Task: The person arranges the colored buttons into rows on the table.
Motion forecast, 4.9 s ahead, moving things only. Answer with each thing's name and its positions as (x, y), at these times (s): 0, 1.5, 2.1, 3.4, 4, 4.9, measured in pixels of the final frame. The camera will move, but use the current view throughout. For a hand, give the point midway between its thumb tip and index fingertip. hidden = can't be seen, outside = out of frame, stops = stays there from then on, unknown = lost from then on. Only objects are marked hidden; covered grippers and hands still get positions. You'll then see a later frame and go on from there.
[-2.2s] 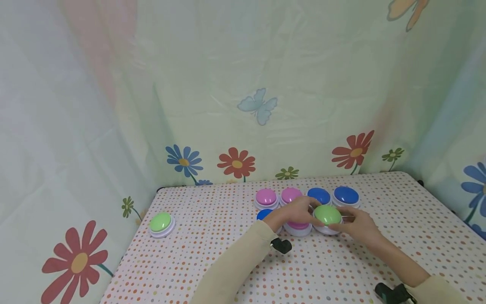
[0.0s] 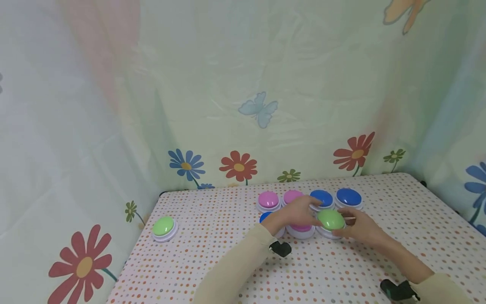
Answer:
green push button with white base: (164, 228) (164, 228) (164, 228) (165, 224) (179, 226) (187, 228)
left hand: (334, 214) (235, 210) (201, 214) (175, 222) (190, 223) (197, 226)
right hand: (346, 220) (265, 198) (242, 206) (227, 229) (229, 233) (210, 222)

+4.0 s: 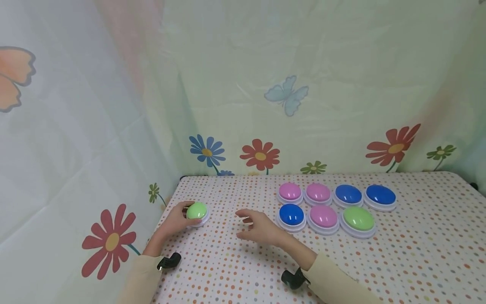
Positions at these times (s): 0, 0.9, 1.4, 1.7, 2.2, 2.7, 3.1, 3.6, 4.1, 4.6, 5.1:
green push button with white base: (197, 213) (205, 216) (205, 215) (205, 214) (209, 214) (228, 207) (252, 201) (287, 200) (324, 200) (356, 198) (382, 201)
left hand: (209, 211) (214, 213) (215, 213) (215, 213) (219, 212) (236, 205) (260, 200) (294, 198) (329, 197) (360, 195) (388, 198)
right hand: (246, 224) (227, 211) (219, 211) (218, 213) (223, 212) (240, 206) (263, 200) (297, 197) (334, 196) (368, 194) (396, 198)

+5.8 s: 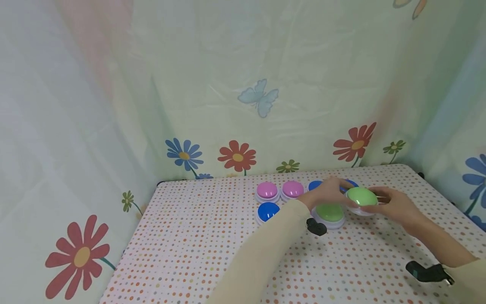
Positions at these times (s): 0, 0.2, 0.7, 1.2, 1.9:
green push button with white base: (361, 200) (362, 203) (362, 206) (362, 210) (361, 212)
left hand: (367, 196) (367, 199) (367, 204) (368, 207) (367, 209)
right hand: (376, 197) (375, 200) (378, 204) (377, 207) (376, 209)

